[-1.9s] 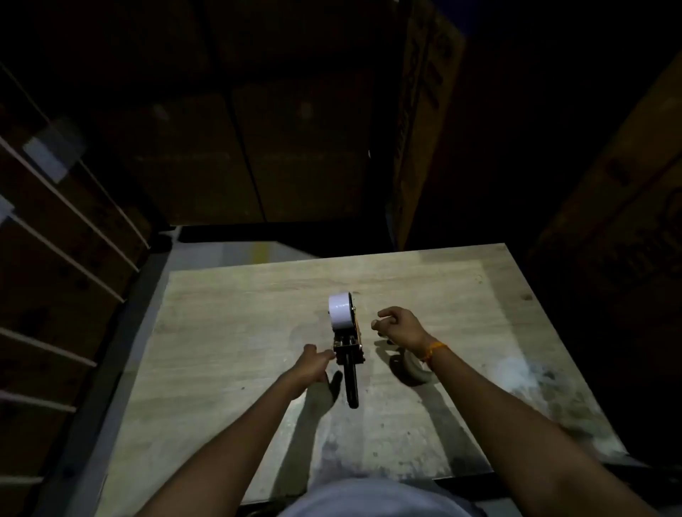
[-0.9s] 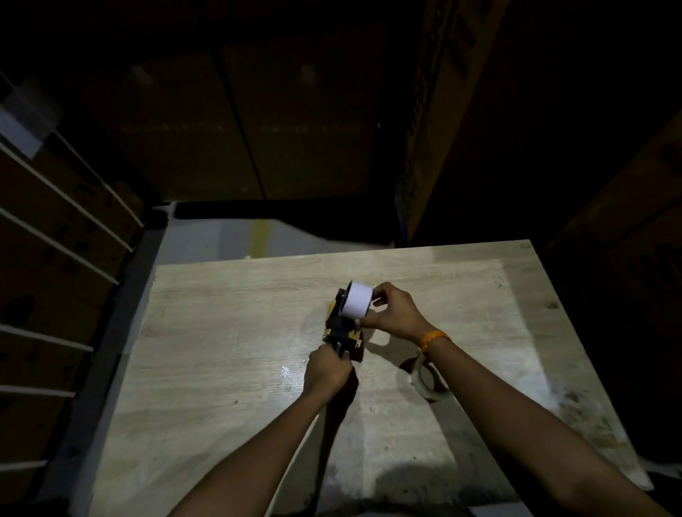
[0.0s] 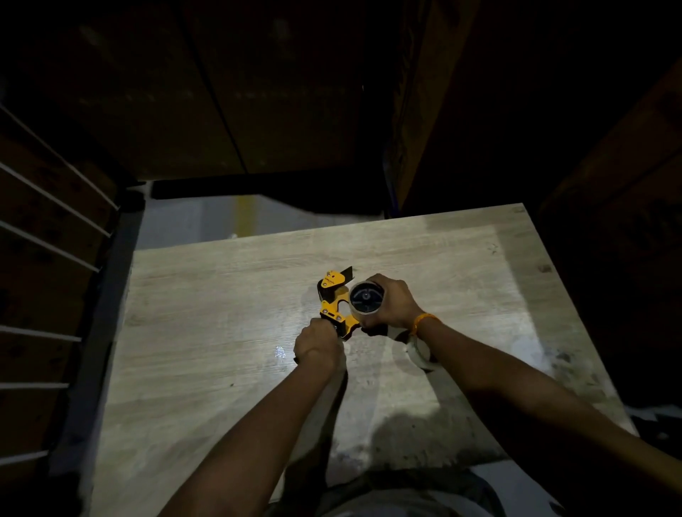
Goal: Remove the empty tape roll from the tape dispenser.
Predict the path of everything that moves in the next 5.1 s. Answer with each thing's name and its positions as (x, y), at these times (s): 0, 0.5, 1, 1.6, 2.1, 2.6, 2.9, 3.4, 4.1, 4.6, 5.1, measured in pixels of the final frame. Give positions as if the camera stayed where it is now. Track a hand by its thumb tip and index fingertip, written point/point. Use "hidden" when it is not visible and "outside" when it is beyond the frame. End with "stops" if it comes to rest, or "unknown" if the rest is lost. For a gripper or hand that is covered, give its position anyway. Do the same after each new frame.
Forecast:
yellow and black tape dispenser: (338, 309) (337, 307) (337, 306) (343, 312) (341, 314) (341, 314) (341, 314) (342, 314) (347, 313) (349, 310) (357, 305)
empty cardboard tape core: (367, 298) (366, 299) (366, 299) (366, 310) (363, 313) (364, 315) (363, 314) (367, 316) (376, 315) (379, 310) (396, 283)
left hand: (325, 332)/(321, 330) (323, 332)/(320, 330) (321, 328)/(317, 328) (325, 339)/(321, 332) (319, 336)/(314, 329) (318, 336)/(314, 330) (317, 334)/(312, 329) (320, 333)/(316, 331) (330, 334)/(323, 328) (331, 329)/(325, 324) (341, 332)/(331, 325)
right hand: (358, 320)/(366, 290) (356, 317)/(365, 288) (356, 321)/(365, 288) (370, 338)/(366, 297) (368, 339)/(358, 293) (368, 340)/(348, 289) (366, 334)/(367, 303) (371, 337)/(364, 301) (376, 330)/(373, 298) (381, 327)/(373, 294) (403, 304)/(401, 261)

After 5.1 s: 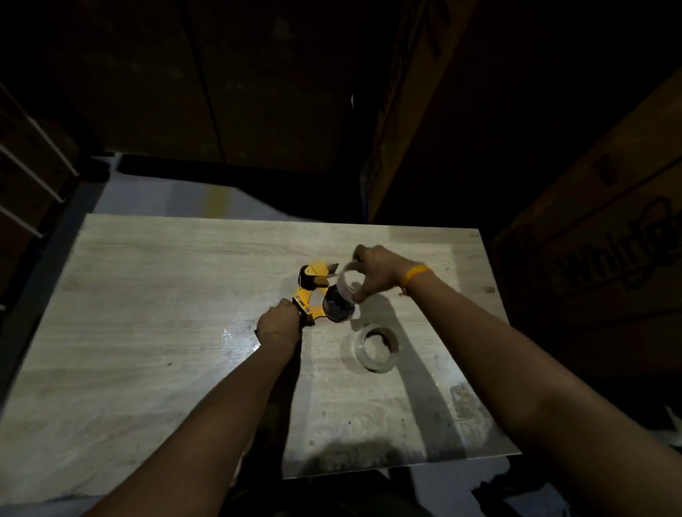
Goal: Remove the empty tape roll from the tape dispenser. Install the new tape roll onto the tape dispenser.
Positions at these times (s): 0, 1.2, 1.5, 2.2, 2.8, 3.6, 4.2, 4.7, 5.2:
yellow and black tape dispenser: (313, 300) (303, 311) (303, 309) (301, 309) (301, 309) (303, 310) (300, 320) (312, 331) (323, 330)
empty cardboard tape core: (353, 280) (406, 298) stops
roll of clear tape: (376, 349) (375, 345) (361, 314) (333, 299) (329, 309) stops
left hand: (293, 323)/(285, 316) (288, 349)/(269, 337) (287, 351)/(266, 341) (286, 351)/(267, 344) (286, 354)/(267, 343) (278, 362)/(266, 342) (296, 396)/(287, 371) (297, 331)/(296, 335) (312, 325)/(308, 322)
right hand: (355, 300)/(360, 260) (361, 364)/(386, 339) (350, 331)/(373, 303) (321, 321)/(341, 298) (340, 323)/(326, 295) (285, 315)/(283, 305) (321, 326)/(329, 294) (319, 351)/(345, 328) (316, 377)/(329, 371)

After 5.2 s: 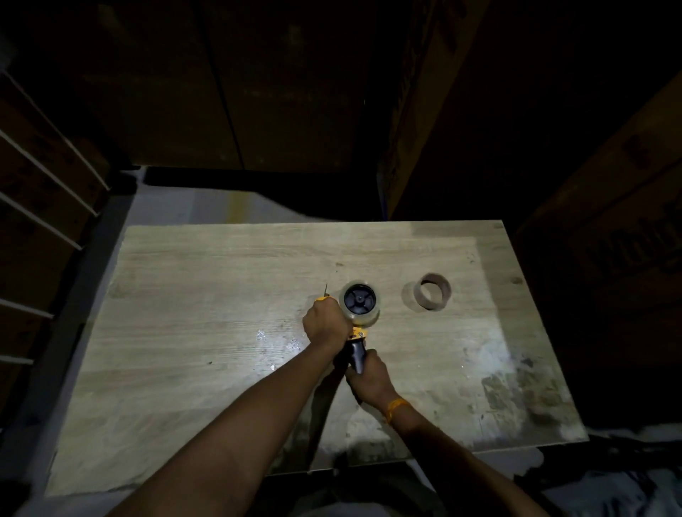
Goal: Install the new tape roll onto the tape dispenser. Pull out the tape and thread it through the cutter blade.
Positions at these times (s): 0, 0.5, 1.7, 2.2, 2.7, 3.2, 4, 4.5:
yellow and black tape dispenser: (353, 326) (352, 325) (361, 315) (341, 311) (340, 292) (340, 285) (357, 291) (361, 276)
roll of clear tape: (359, 302) (359, 301) (368, 301) (337, 301) (337, 288) (338, 279) (357, 288) (361, 278)
left hand: (342, 322)/(338, 319) (335, 322)/(336, 327) (331, 307)/(331, 307) (324, 270)/(327, 263) (322, 230)/(323, 224) (324, 227)/(329, 222) (335, 231)/(338, 229) (341, 219)/(347, 213)
right hand: (348, 371)/(359, 365) (346, 363)/(361, 360) (362, 352)/(369, 363) (341, 351)/(349, 362) (345, 341)/(350, 349) (342, 332)/(347, 338) (357, 319)/(353, 319) (350, 301)/(356, 307)

